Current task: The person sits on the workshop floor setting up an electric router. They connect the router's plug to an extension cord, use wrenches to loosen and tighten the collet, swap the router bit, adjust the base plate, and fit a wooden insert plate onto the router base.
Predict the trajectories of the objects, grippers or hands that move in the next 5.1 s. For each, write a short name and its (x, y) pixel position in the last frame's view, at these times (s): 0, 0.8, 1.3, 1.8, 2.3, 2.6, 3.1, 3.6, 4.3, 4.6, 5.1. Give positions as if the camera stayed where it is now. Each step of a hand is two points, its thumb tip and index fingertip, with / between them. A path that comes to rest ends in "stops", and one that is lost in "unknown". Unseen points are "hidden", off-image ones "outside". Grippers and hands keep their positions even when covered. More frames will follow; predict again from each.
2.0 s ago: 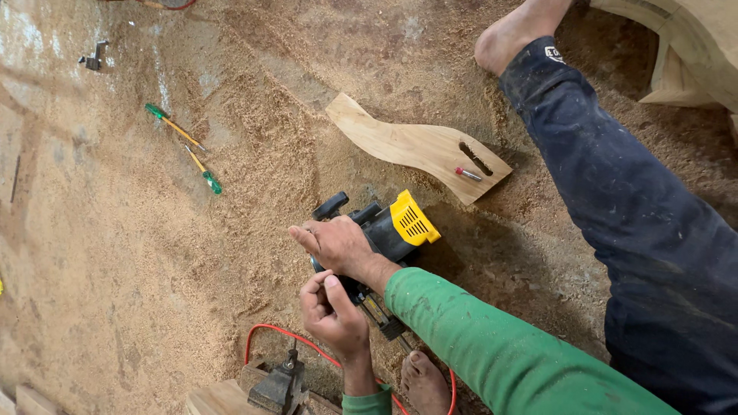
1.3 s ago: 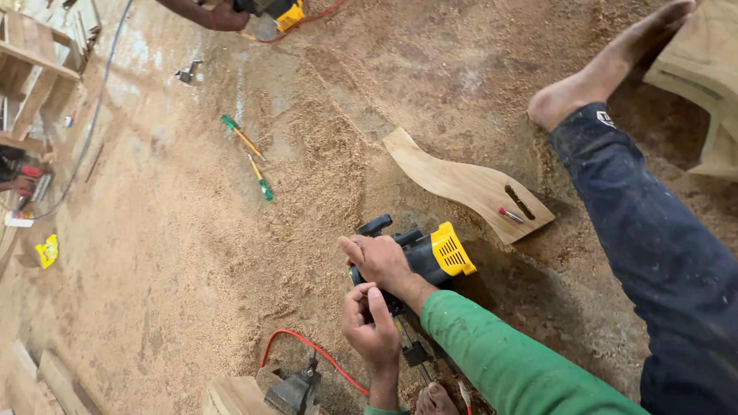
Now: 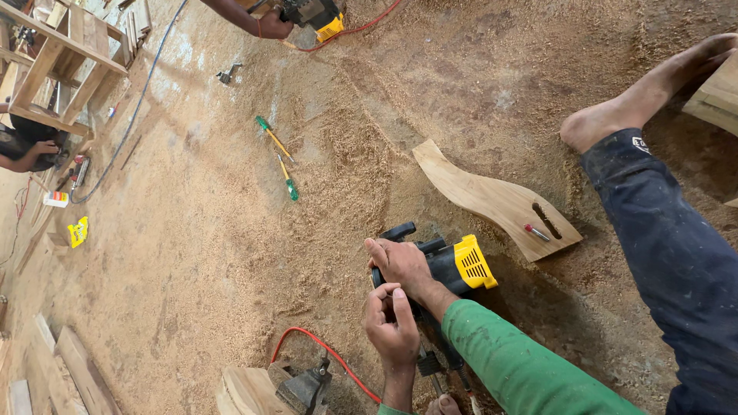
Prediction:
yellow and black electric router: (444, 271) (443, 272) (444, 272) (449, 268) (446, 269) (442, 272) (434, 274) (435, 273) (435, 273) (436, 276) (425, 272)
left hand: (397, 291)/(398, 286) (403, 284)/(385, 265) (403, 279)/(392, 267) (392, 232)/(387, 248) (374, 213)/(379, 212) (372, 212)/(381, 206) (371, 208)/(381, 201) (371, 207)/(382, 201) (374, 208)/(382, 202) (368, 204)/(377, 204) (312, 302)/(338, 299)
right hand: (368, 241)/(377, 262) (375, 237)/(377, 260) (377, 237)/(382, 255) (384, 252)/(393, 238) (380, 255)/(385, 258) (385, 265)/(382, 256) (407, 340)/(406, 329) (412, 345)/(416, 337) (415, 348)/(417, 338) (418, 351)/(419, 340) (377, 275)/(379, 268)

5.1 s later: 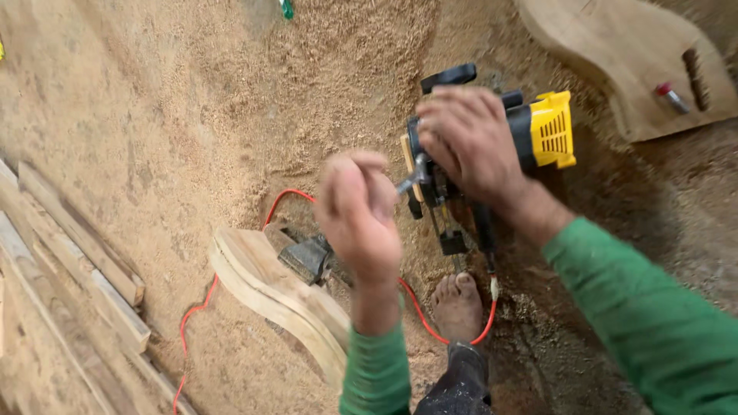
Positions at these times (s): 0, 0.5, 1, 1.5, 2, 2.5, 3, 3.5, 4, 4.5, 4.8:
long steel wrench: (409, 181) (439, 199) (436, 200) (436, 200) hidden hidden hidden (415, 129) (436, 200) (436, 210) (437, 203)
left hand: (346, 168)/(384, 167) (465, 241)/(473, 241) (464, 238)/(471, 244) (453, 219)/(468, 226) (415, 48)/(424, 66) (403, 17)/(407, 45) (406, 37)/(414, 57) (395, 25)/(426, 51) (438, 219)/(456, 225) (469, 235)/(472, 237) (457, 219)/(465, 221)
right hand: (423, 139)/(425, 129) (424, 103)/(414, 112) (424, 104)/(414, 125) (419, 102)/(412, 121) (425, 101)/(420, 105) (438, 174)/(431, 161) (453, 237)/(444, 226) (446, 237)/(437, 219) (415, 117)/(410, 92) (416, 119)/(409, 105) (416, 117)/(409, 106)

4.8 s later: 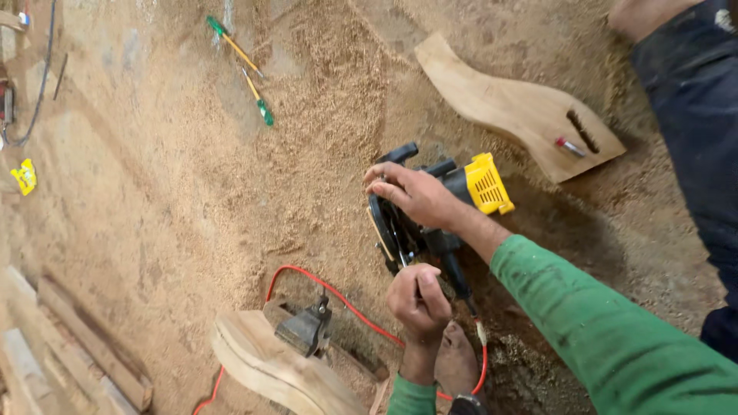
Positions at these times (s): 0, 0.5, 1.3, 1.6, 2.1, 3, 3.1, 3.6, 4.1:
long steel wrench: (404, 256) hidden hidden hidden hidden hidden hidden (387, 250) (404, 257)
short steel wrench: hidden hidden hidden hidden hidden (417, 250) (418, 250) (403, 217) (386, 179)
left hand: (423, 268)/(432, 268) (403, 231)/(416, 236) (373, 157)/(386, 170) (368, 145)/(380, 157) (351, 123)/(365, 128) (361, 103)/(378, 117) (357, 96)/(371, 119) (380, 274)/(407, 273) (440, 281)/(442, 282)
right hand: (375, 187)/(369, 179) (376, 185)/(370, 177) (378, 181)/(370, 170) (381, 184)/(371, 167) (379, 183)/(373, 172) (436, 289)/(425, 274) (435, 288)/(424, 272) (378, 190)/(373, 170) (381, 187)/(375, 175)

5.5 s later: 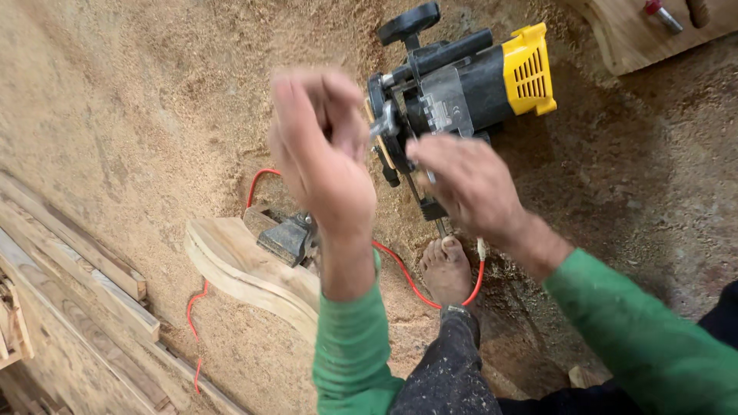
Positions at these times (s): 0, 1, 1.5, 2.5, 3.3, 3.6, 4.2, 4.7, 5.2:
yellow and black electric router: (459, 96) (458, 98) (458, 96) (457, 99) (463, 98) (459, 98) (457, 98) (472, 81) (480, 65)
long steel wrench: (381, 126) (410, 169) (410, 167) (424, 169) hidden hidden (388, 133) hidden hidden
short steel wrench: (428, 173) (388, 55) (389, 54) (388, 54) (420, 157) (419, 161) (418, 160) (434, 177) (434, 177)
left hand: (288, 93)/(358, 111) (454, 211)/(459, 214) (462, 188)/(460, 193) (509, 192)/(491, 200) outside/(379, 5) outside/(374, 23) (336, 19)/(354, 82) (380, 158)/(388, 164) (378, 119)/(378, 109)
right hand: (421, 177)/(412, 151) (380, 69)/(373, 59) (381, 69)/(376, 57) (381, 67)/(375, 55) (426, 193)/(416, 177) (431, 213)/(423, 186) (431, 201)/(424, 178) (423, 115)/(409, 91) (416, 91)/(405, 72)

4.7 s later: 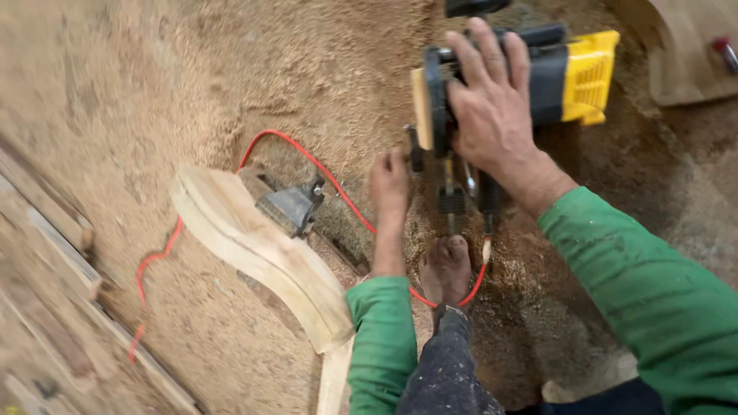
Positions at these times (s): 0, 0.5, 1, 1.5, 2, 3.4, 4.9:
yellow and black electric router: (513, 90) (522, 76) (524, 79) (526, 81) (525, 82) (523, 82) (490, 108)
dark metal router bit: hidden hidden hidden hidden hidden (417, 101) (714, 164)
left hand: (395, 149)/(401, 156) (408, 107)/(408, 97) (422, 100)/(426, 93) (422, 103)/(425, 98) (417, 103)/(424, 102) (404, 106)/(409, 98) (693, 169)/(703, 145)
right hand: (459, 113)/(452, 85) (457, 86)/(452, 64) (457, 97)/(457, 69) (466, 107)/(464, 85) (465, 109)/(464, 90) (462, 105)/(460, 92) outside

